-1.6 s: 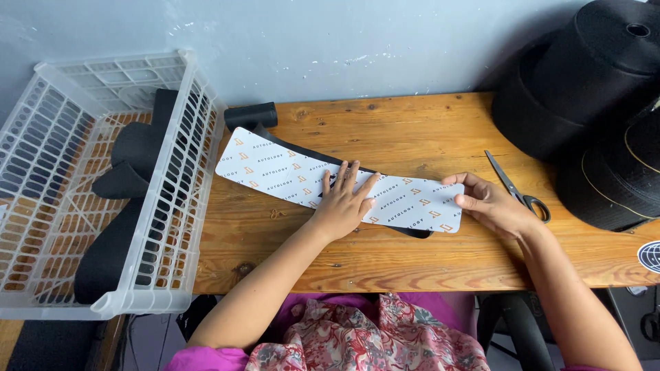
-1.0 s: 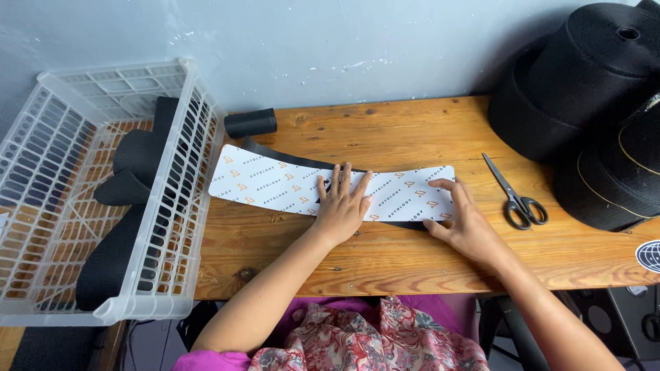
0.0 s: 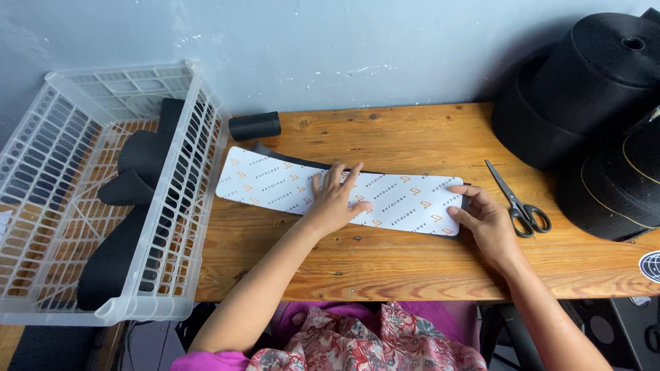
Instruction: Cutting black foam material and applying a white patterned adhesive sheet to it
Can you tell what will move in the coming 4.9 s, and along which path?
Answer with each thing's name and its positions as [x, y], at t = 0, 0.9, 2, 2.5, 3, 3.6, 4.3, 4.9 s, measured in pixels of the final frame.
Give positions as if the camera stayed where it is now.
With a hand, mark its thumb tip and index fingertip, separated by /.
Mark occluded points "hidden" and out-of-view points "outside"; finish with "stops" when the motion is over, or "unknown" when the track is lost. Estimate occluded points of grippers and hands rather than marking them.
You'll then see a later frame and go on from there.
white patterned sheet: [336, 195] [375, 185] [389, 189] [386, 194] [383, 195] [382, 193] [375, 196] [383, 209]
long black foam strip: [322, 166] [377, 169] [379, 164] [370, 163] [454, 235] [457, 233] [321, 157] [330, 162]
left hand: [371, 202]/[360, 164] [306, 175]/[294, 164] [285, 186]/[281, 173] [274, 175]/[267, 165] [267, 164]/[255, 165] [260, 169]/[253, 161] [274, 165]/[262, 160] [280, 167]/[274, 164]
right hand: [450, 209]/[453, 187] [508, 201]/[519, 195] [516, 200]/[528, 195] [513, 202]/[526, 200] [507, 204]/[508, 194] [505, 207]/[515, 206] [485, 226]/[491, 202] [397, 200]/[413, 192]

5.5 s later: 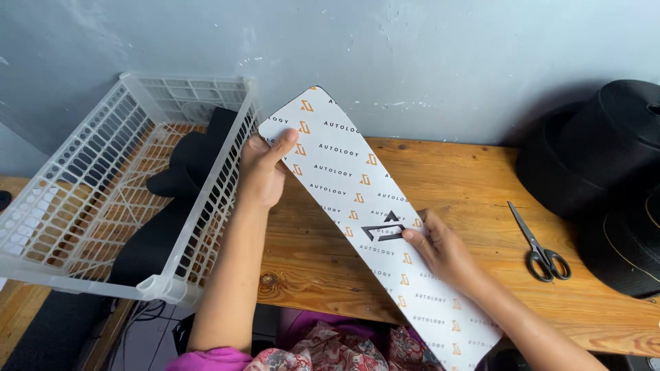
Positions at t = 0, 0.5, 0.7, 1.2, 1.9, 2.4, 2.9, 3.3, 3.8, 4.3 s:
left hand: [304, 130]/[301, 119] [352, 119]/[347, 131] [369, 125]/[363, 137] [386, 142]/[371, 155] [375, 149]/[369, 164] [368, 151]/[367, 169] [367, 151]/[366, 169] [379, 153]/[372, 169] [385, 145]/[375, 163] [383, 148]/[375, 167]
right hand: [408, 233]/[416, 231] [398, 232]/[409, 234] [395, 225]/[406, 222] [393, 139]/[390, 147] [400, 145]/[395, 152] [402, 143]/[398, 149] [404, 140]/[399, 146] [403, 142]/[398, 148] [407, 137]/[404, 146] [400, 144]/[408, 127]

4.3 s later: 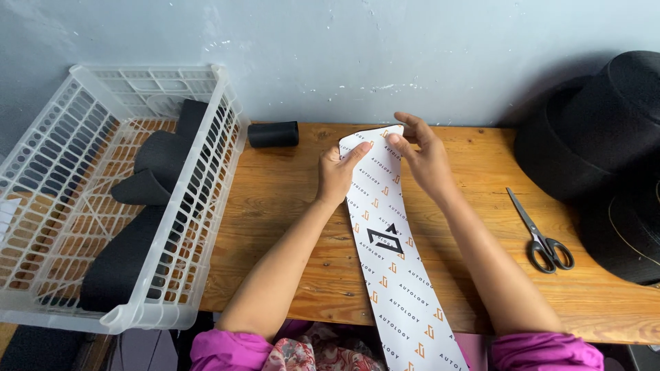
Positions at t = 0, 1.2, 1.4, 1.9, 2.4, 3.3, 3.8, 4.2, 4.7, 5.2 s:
black-handled scissors: [537, 235] [495, 200] [456, 176] [428, 160] [436, 155] [435, 130] [435, 130] [432, 132] [428, 164] [422, 170]
left hand: [373, 141]/[365, 162] [365, 146]/[365, 151] [367, 142]/[360, 158] [371, 140]/[364, 156] [368, 149]/[363, 162] [377, 149]/[358, 110] [397, 143]/[396, 137] [402, 147]/[398, 143] stops
right hand: [391, 136]/[399, 116] [501, 224]/[489, 216] [456, 198]/[450, 197] [418, 192]/[433, 173] [420, 187]/[438, 170] [406, 140]/[429, 135] [407, 141]/[427, 138] [402, 148]/[423, 142] [425, 200]/[440, 177] [421, 203]/[434, 181]

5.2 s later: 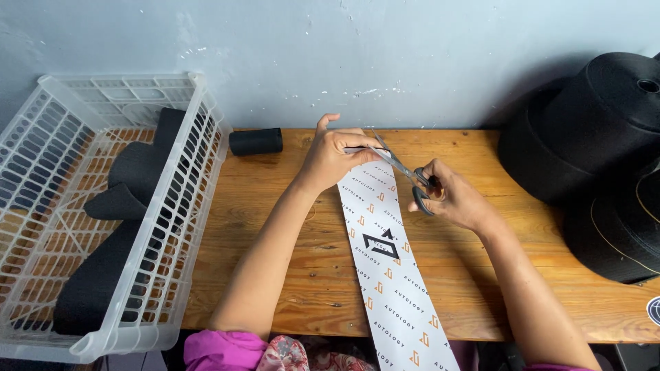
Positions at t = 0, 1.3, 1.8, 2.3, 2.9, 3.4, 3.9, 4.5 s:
black-handled scissors: [409, 174] [405, 170] [406, 170] [404, 168] [405, 168] [405, 167] [407, 171] [423, 162]
right hand: [410, 208]/[422, 185] [405, 204]/[421, 182] [405, 203]/[421, 179] [407, 201]/[420, 179] [408, 200]/[422, 178] [410, 200]/[424, 179] [413, 204]/[428, 182] [414, 191]/[429, 180]

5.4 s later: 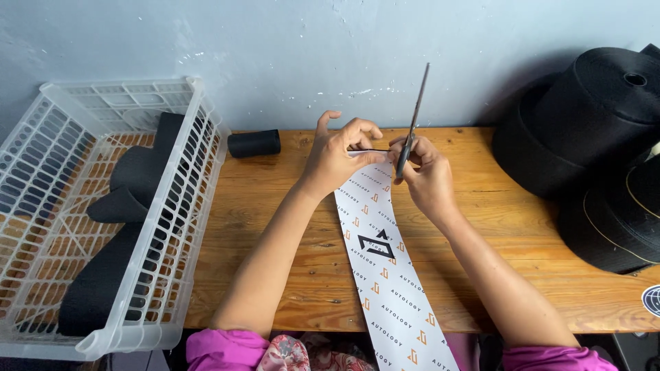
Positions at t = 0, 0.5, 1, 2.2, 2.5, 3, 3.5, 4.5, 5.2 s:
white patterned sheet: [376, 246] [376, 244] [357, 232] [326, 189] [329, 152] [304, 155] [309, 183] stops
long black foam strip: hidden hidden hidden [297, 226] [276, 214] [210, 144] [267, 180] [264, 182] [258, 181]
black-handled scissors: [410, 134] [447, 119] [451, 117] [504, 89] [506, 73] [475, 117] [452, 146] [469, 165] [443, 197]
left hand: [388, 159]/[381, 135] [367, 154]/[362, 136] [353, 143]/[354, 141] [324, 190]/[333, 147] [320, 150]/[333, 116] [278, 141]/[297, 133] [386, 163]/[393, 140] [421, 175]/[422, 168] [413, 176]/[417, 171]
right hand: [389, 153]/[392, 154] [414, 135]/[416, 139] [419, 133]/[423, 135] [458, 114]/[467, 115] [474, 95]/[477, 88] [435, 129]/[443, 140] [423, 165]/[430, 163] [448, 187]/[454, 187] [442, 233]/[457, 220]

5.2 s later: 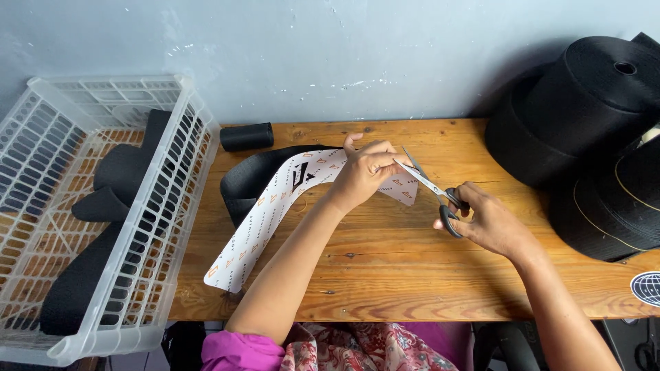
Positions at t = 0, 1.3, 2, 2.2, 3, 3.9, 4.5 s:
black-handled scissors: [436, 191] [428, 155] [446, 171] [448, 181] [423, 167] [435, 193] [433, 191]
right hand: [436, 226]/[451, 213] [418, 179]/[422, 175] [439, 204]/[452, 197] [444, 212]/[457, 205] [416, 188]/[426, 185] [435, 224]/[450, 213] [435, 221]/[449, 211]

